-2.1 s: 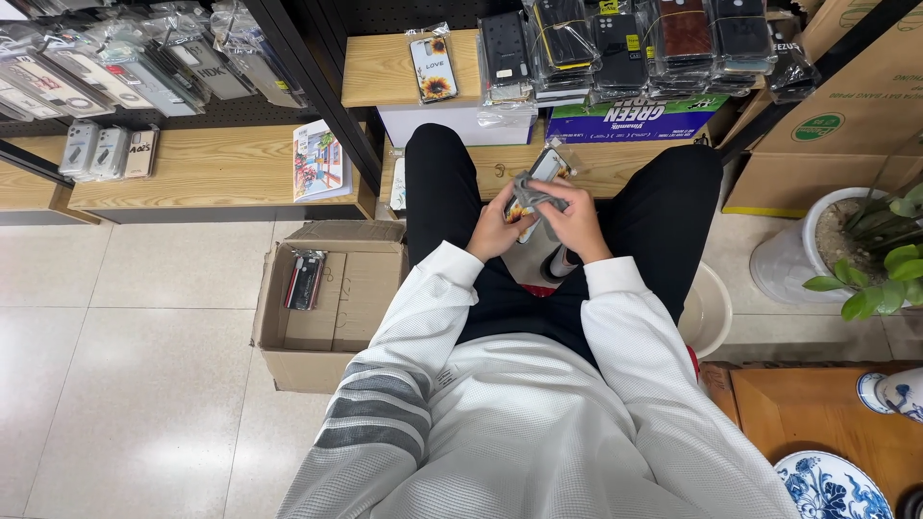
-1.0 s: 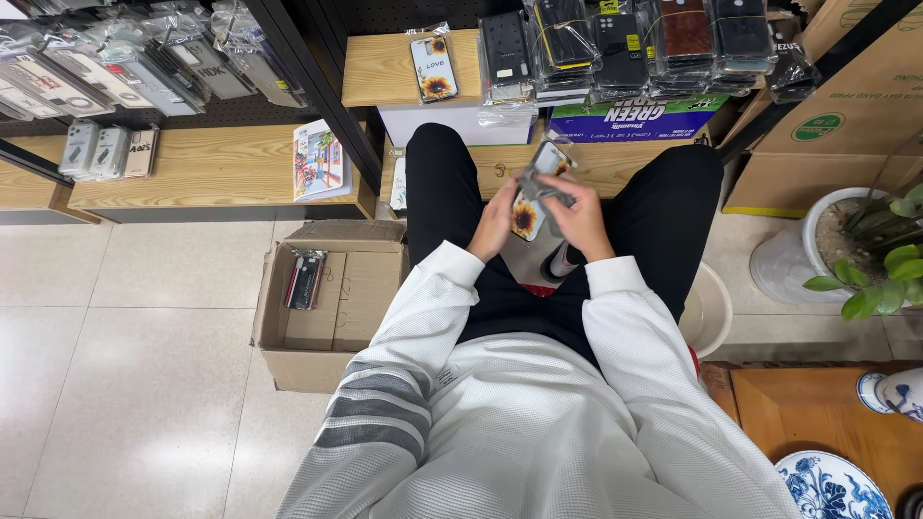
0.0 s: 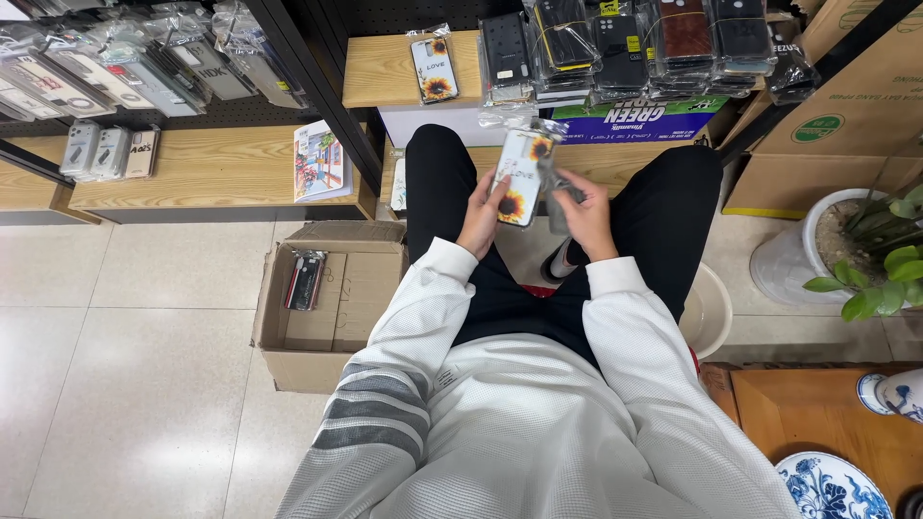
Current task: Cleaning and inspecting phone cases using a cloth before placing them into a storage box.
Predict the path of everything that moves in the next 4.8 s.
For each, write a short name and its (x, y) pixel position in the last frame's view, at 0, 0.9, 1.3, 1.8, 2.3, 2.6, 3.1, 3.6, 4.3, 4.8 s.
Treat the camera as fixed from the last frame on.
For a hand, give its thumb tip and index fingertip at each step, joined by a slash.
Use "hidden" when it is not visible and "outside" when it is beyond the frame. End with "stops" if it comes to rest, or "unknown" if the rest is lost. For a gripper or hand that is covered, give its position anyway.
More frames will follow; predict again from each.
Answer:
sunflower phone case in plastic wrap: (522, 177) (536, 181) (545, 201) (546, 200) (548, 181) (444, 137) (391, 211) (407, 199) (405, 183) (405, 183)
gray cleaning cloth: (558, 190) (575, 185) (580, 174) (578, 175) (599, 173) (588, 178) (568, 187) (559, 194) (554, 193) (563, 196)
left hand: (506, 177)/(504, 166) (532, 185)/(527, 162) (547, 206)/(551, 179) (545, 203)/(549, 177) (536, 189)/(534, 165) (425, 148)/(420, 134) (383, 213)/(376, 209) (399, 205)/(392, 200) (406, 152)/(410, 152) (422, 91)/(425, 97)
right hand: (550, 191)/(553, 168) (569, 178)/(574, 157) (575, 173)/(583, 153) (571, 176)/(576, 155) (598, 171)/(604, 154) (587, 173)/(590, 166) (568, 179)/(570, 173) (558, 189)/(559, 183) (554, 188)/(555, 182) (562, 186)/(565, 180)

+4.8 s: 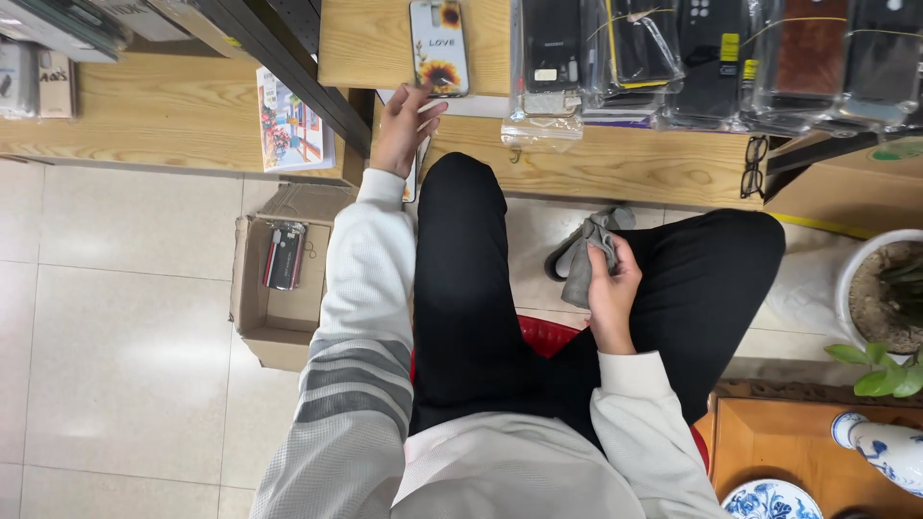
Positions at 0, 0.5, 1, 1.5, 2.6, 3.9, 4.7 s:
sunflower phone case in plastic wrap: (440, 46) (481, 173) (544, 237) (560, 270) (568, 292) (563, 312) (557, 295)
gray cleaning cloth: (591, 254) (597, 259) (585, 276) (604, 270) (616, 265) (598, 268) (588, 262)
left hand: (424, 87)/(427, 92) (491, 214)/(479, 172) (553, 267)/(534, 212) (562, 300)/(560, 241) (569, 330)/(570, 263) (573, 315)/(571, 259) (547, 289)/(564, 263)
right hand: (592, 243)/(596, 233) (594, 253)/(602, 241) (577, 269)/(584, 256) (597, 269)/(599, 252) (605, 262)/(614, 245) (582, 265)/(587, 247) (583, 265)/(589, 241)

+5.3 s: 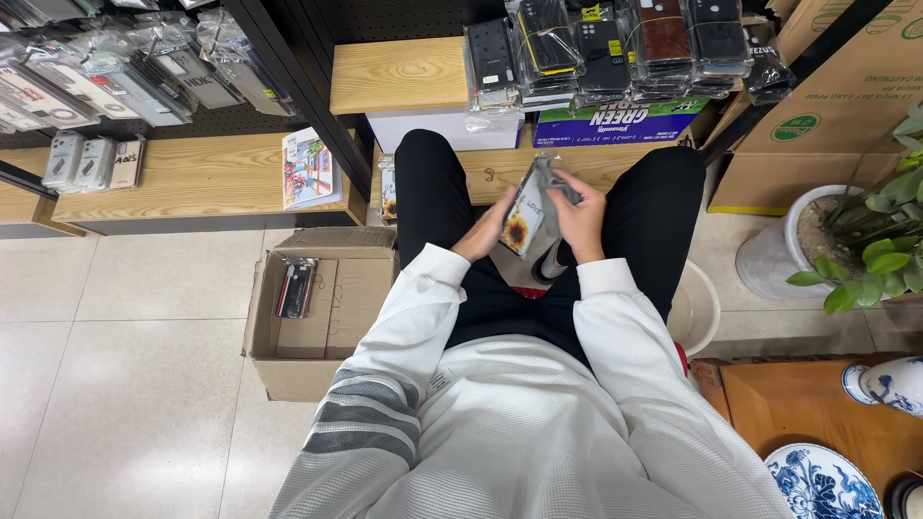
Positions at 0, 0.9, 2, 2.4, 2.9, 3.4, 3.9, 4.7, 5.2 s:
sunflower phone case in plastic wrap: (525, 209) (511, 182) (511, 180) (522, 194) (524, 197) (524, 200) (526, 204) (509, 177) (518, 187)
left hand: (528, 189)/(530, 185) (509, 205)/(506, 164) (506, 203)/(501, 175) (525, 220)/(523, 178) (519, 218)/(519, 177) (525, 222)/(523, 183) (525, 231)/(526, 192) (511, 203)/(502, 161) (518, 206)/(502, 175)
right hand: (548, 187)/(551, 168) (530, 198)/(532, 178) (537, 196)/(540, 175) (553, 178)/(561, 162) (544, 190)/(545, 169) (537, 195)/(536, 173) (534, 193)/(535, 173) (533, 195)/(536, 172) (550, 184)/(556, 163)

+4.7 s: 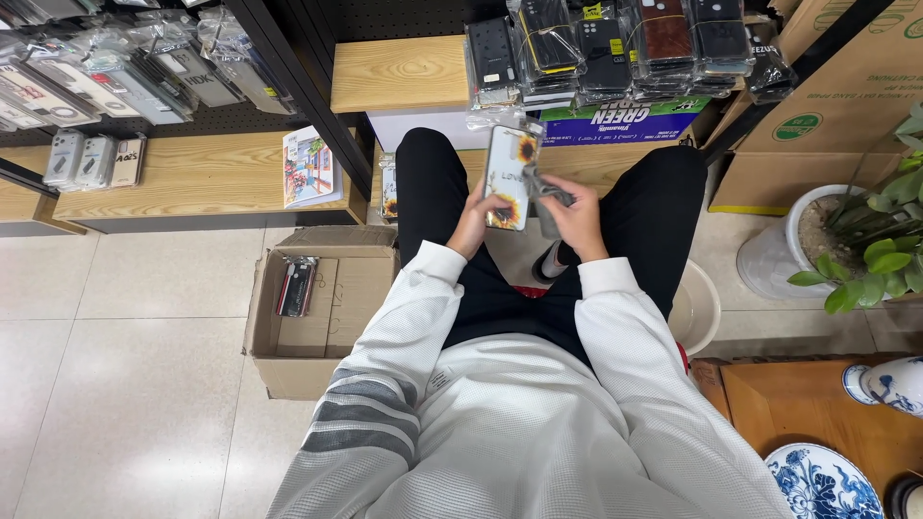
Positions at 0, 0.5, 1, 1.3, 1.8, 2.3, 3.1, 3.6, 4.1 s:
sunflower phone case in plastic wrap: (511, 177) (519, 187) (509, 180) (520, 191) (529, 201) (528, 201) (523, 203) (530, 208) (530, 199)
gray cleaning cloth: (545, 196) (558, 189) (547, 196) (557, 185) (562, 183) (559, 184) (539, 193) (552, 187) (569, 180)
left hand: (513, 203)/(504, 161) (520, 206)/(504, 175) (508, 202)/(499, 172) (520, 215)/(520, 174) (527, 224)/(531, 185) (529, 230)/(534, 185) (527, 228)/(526, 186) (531, 241)/(529, 196) (524, 231)/(531, 183)
right hand: (535, 196)/(538, 173) (552, 184)/(558, 164) (538, 194)/(541, 174) (552, 182)/(557, 164) (557, 181)/(562, 165) (550, 186)/(554, 165) (536, 200)/(535, 178) (545, 188)/(548, 169) (566, 174)/(572, 159)

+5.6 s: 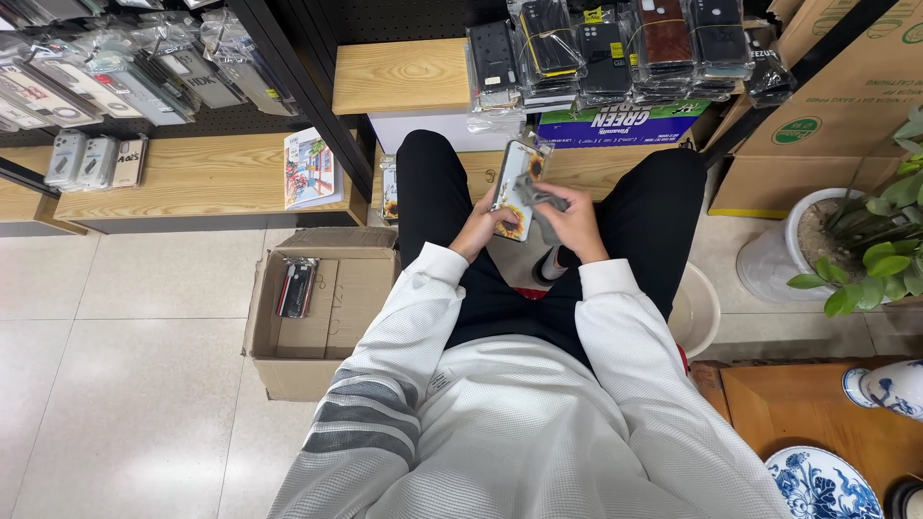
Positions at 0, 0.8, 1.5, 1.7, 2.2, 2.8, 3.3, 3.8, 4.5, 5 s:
sunflower phone case in plastic wrap: (518, 190) (524, 195) (525, 197) (530, 207) (527, 202) (536, 201) (513, 184) (521, 192) (523, 194) (517, 189)
gray cleaning cloth: (539, 200) (532, 208) (534, 205) (553, 190) (537, 198) (574, 185) (544, 206) (561, 188) (563, 184) (555, 192)
left hand: (520, 223)/(514, 178) (531, 227)/(524, 184) (531, 236)/(528, 198) (526, 244)/(534, 196) (529, 239)/(527, 194) (520, 240)/(538, 192) (519, 222)/(518, 171) (512, 220)/(508, 185) (514, 220)/(510, 190) (511, 217)/(509, 194)
right hand: (530, 203)/(530, 181) (526, 214)/(520, 191) (523, 207)/(522, 186) (545, 190)/(547, 173) (531, 206)/(530, 183) (573, 176)/(579, 162) (527, 206)/(531, 183) (555, 182)/(559, 164) (558, 180)/(563, 163) (547, 192)/(551, 174)

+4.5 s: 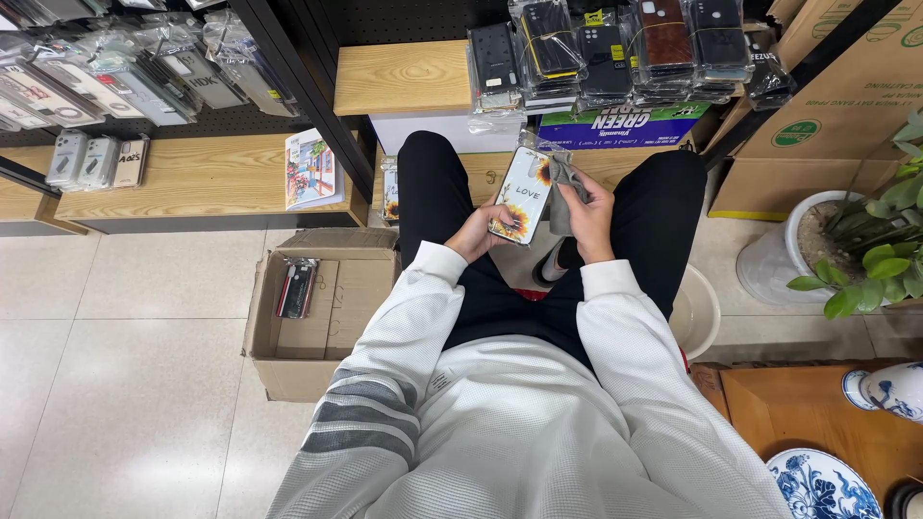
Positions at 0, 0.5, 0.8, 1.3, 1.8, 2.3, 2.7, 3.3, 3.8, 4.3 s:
gray cleaning cloth: (564, 185) (555, 192) (554, 201) (565, 185) (558, 191) (570, 183) (535, 204) (525, 220) (549, 197) (562, 188)
left hand: (515, 221)/(511, 191) (512, 217)/(510, 194) (514, 217)/(505, 183) (515, 223)/(512, 191) (523, 221)/(515, 178) (524, 237)/(535, 193) (530, 229)/(521, 197) (498, 166)/(495, 169) (534, 190)/(524, 181) (528, 209)/(541, 214)
right hand: (559, 181)/(564, 163) (548, 192)/(552, 174) (543, 193)/(547, 173) (558, 181)/(565, 165) (548, 186)/(554, 169) (564, 179)/(572, 162) (526, 209)/(523, 187) (518, 225)/(511, 204) (541, 198)/(541, 177) (557, 184)/(562, 168)

